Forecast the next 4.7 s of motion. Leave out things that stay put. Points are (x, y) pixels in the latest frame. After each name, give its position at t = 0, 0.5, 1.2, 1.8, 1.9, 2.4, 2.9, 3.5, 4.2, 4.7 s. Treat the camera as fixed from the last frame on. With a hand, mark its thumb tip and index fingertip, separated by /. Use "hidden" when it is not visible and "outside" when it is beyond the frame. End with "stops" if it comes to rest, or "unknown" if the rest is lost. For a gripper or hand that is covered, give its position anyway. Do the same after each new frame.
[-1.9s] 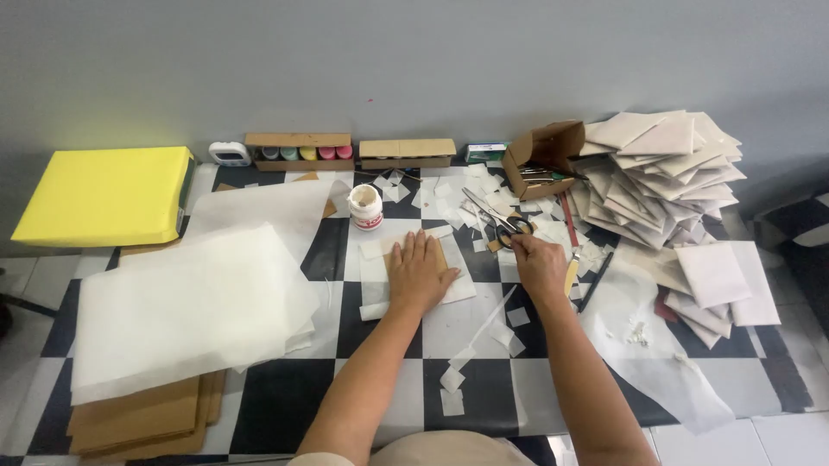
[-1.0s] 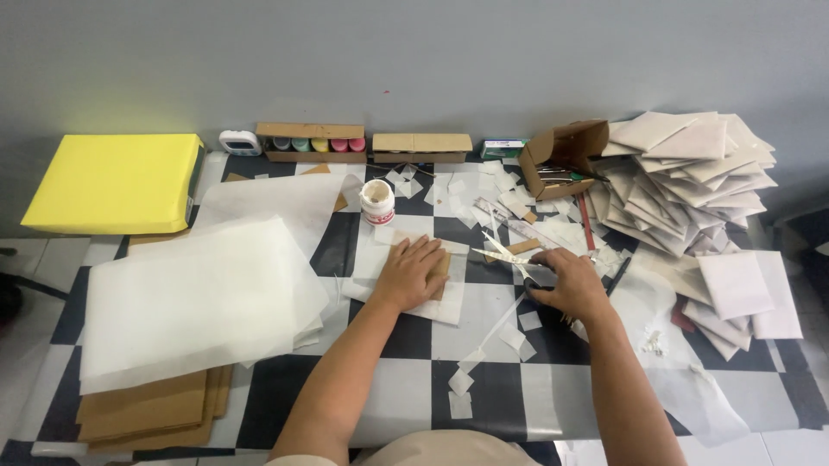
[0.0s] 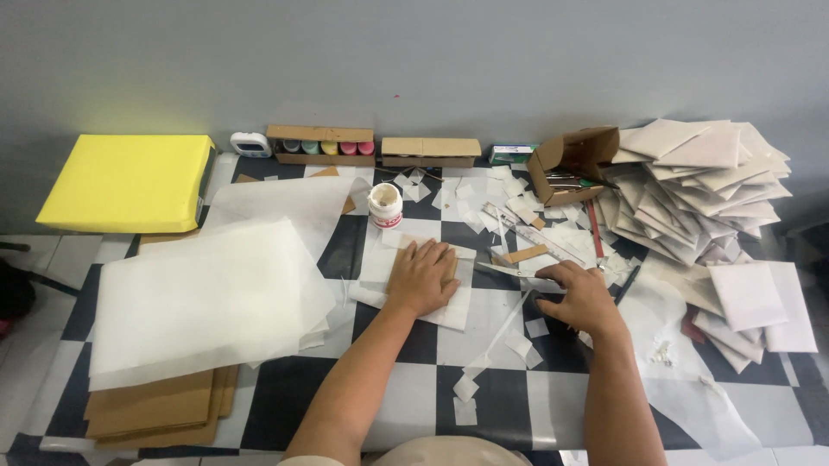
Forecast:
black-handled scissors: (526, 278) (505, 267) (509, 259) (510, 252) (509, 252) (508, 252) (507, 254) (512, 249) (512, 306) (507, 305)
left hand: (457, 282)/(453, 252) (456, 278)/(451, 250) (454, 276)/(450, 250) (455, 277)/(451, 250) (455, 277)/(451, 250) (454, 276)/(450, 250) (454, 276)/(450, 251) (447, 267)/(441, 243) (443, 254)/(440, 240) (456, 306)/(437, 240)
right hand: (539, 304)/(537, 277) (522, 294)/(520, 266) (524, 282)/(518, 259) (527, 270)/(516, 251) (527, 269)/(515, 251) (526, 268)/(514, 252) (528, 267)/(514, 252) (529, 269)/(520, 248) (536, 326)/(517, 299) (532, 325)/(511, 297)

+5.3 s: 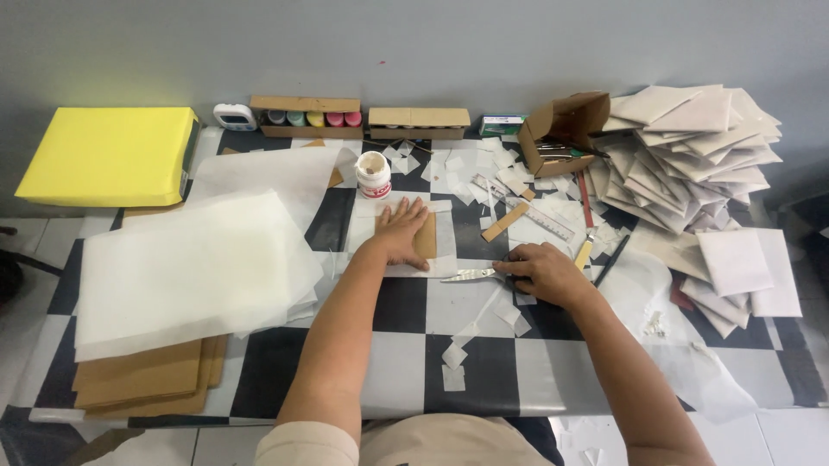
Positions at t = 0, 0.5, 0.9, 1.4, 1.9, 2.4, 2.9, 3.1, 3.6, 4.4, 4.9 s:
left hand: (431, 271)/(427, 209) (431, 271)/(427, 208) (431, 270)/(427, 208) (431, 272)/(427, 208) (436, 265)/(425, 205) (444, 255)/(413, 203) stops
right hand: (519, 284)/(495, 265) (519, 284)/(497, 268) (517, 287)/(494, 270) (516, 288)/(495, 272) (517, 304)/(500, 283) (511, 309)/(501, 286) (502, 312)/(499, 287) (499, 310)/(495, 285) (497, 310)/(493, 288) (493, 306)/(489, 287) (491, 300)/(488, 280)

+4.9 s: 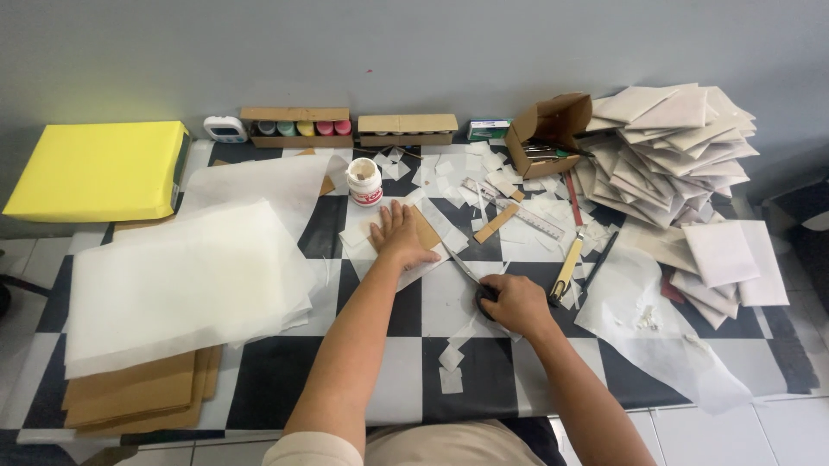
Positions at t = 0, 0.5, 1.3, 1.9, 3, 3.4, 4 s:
black-handled scissors: (474, 280) (473, 279) (465, 260) (473, 266) (478, 255) stops
cardboard square on white wrapping paper: (404, 238) (404, 237) (411, 253) (427, 278) (436, 271) (442, 275) (443, 275)
left hand: (435, 260)/(405, 209) (435, 260)/(404, 208) (434, 239)/(411, 206) (422, 238)/(422, 234) (437, 226)/(442, 215) (446, 234)/(451, 220) (445, 233)/(451, 221)
right hand: (485, 302)/(481, 282) (481, 301)/(480, 282) (470, 285)/(479, 268) (484, 293)/(487, 271) (484, 281)/(485, 253) stops

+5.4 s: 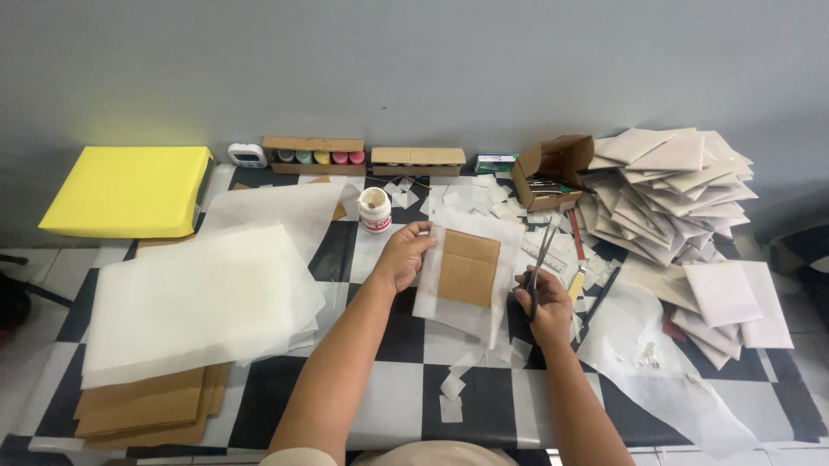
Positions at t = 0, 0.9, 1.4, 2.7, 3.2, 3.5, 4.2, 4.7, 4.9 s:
black-handled scissors: (536, 269) (524, 269) (512, 270) (486, 280) (488, 281) (488, 280) (487, 281) (483, 278) (482, 277)
cardboard square on white wrapping paper: (469, 268) (438, 286) (414, 285) (399, 282) stops
left hand: (438, 241)/(439, 227) (431, 274)/(432, 271) (461, 296)/(453, 266) (462, 303)/(439, 261) (459, 306)/(446, 266) stops
right hand: (515, 290)/(529, 268) (514, 286)/(535, 261) (519, 301)/(523, 267) (500, 306)/(495, 278) (503, 305)/(497, 278) (505, 304)/(497, 278) (508, 305)/(497, 281) (503, 302)/(492, 277) (501, 300)/(491, 276)

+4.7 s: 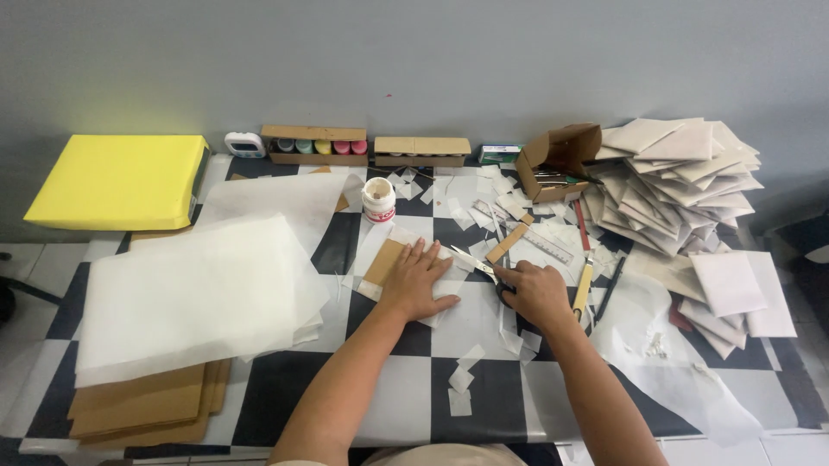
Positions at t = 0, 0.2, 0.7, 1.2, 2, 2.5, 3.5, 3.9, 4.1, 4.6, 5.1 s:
black-handled scissors: (487, 269) (486, 269) (488, 271) (488, 271) (508, 286) (499, 274) (503, 276) (520, 255) (519, 267) (514, 298) (502, 305)
cardboard square on white wrapping paper: (400, 272) (401, 273) (401, 272) (401, 272) (414, 299) (445, 275) (461, 288) (426, 284) (421, 283) (410, 274) (414, 271)
left hand: (461, 299)/(452, 261) (461, 300)/(452, 261) (461, 300)/(452, 261) (460, 296)/(452, 260) (435, 273)/(423, 259) (442, 243)/(449, 228) (464, 256)/(470, 247) (427, 241)/(432, 217) (436, 276)/(424, 255) (440, 282)/(436, 239) (447, 273)/(443, 249)
right hand: (508, 293)/(497, 269) (506, 292)/(495, 268) (508, 291)/(495, 269) (509, 290)/(494, 271) (518, 315)/(514, 281) (509, 300)/(508, 265) (513, 294)/(507, 268) (519, 286)/(528, 251) (531, 295)/(527, 259) (532, 324)/(522, 291) (528, 328)/(509, 298)

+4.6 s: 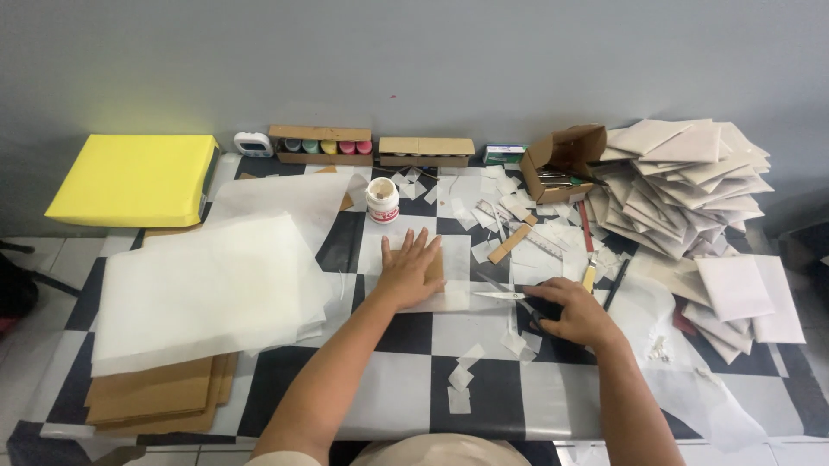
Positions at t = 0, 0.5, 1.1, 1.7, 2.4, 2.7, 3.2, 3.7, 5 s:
black-handled scissors: (517, 296) (506, 304) (494, 306) (494, 306) (496, 317) (504, 314) (496, 313) stops
left hand: (443, 280)/(440, 237) (451, 271)/(448, 248) (449, 272)/(448, 249) (449, 272)/(447, 249) (447, 267)/(443, 244) (442, 258)/(426, 239) (451, 280)/(427, 244) stops
right hand: (535, 323)/(525, 290) (531, 327)/(512, 297) (523, 321)/(497, 299) (525, 317)/(500, 301) (519, 337)/(500, 314) (518, 339)/(509, 315) (510, 336)/(504, 311) (511, 341)/(505, 315) (507, 345)/(505, 324)

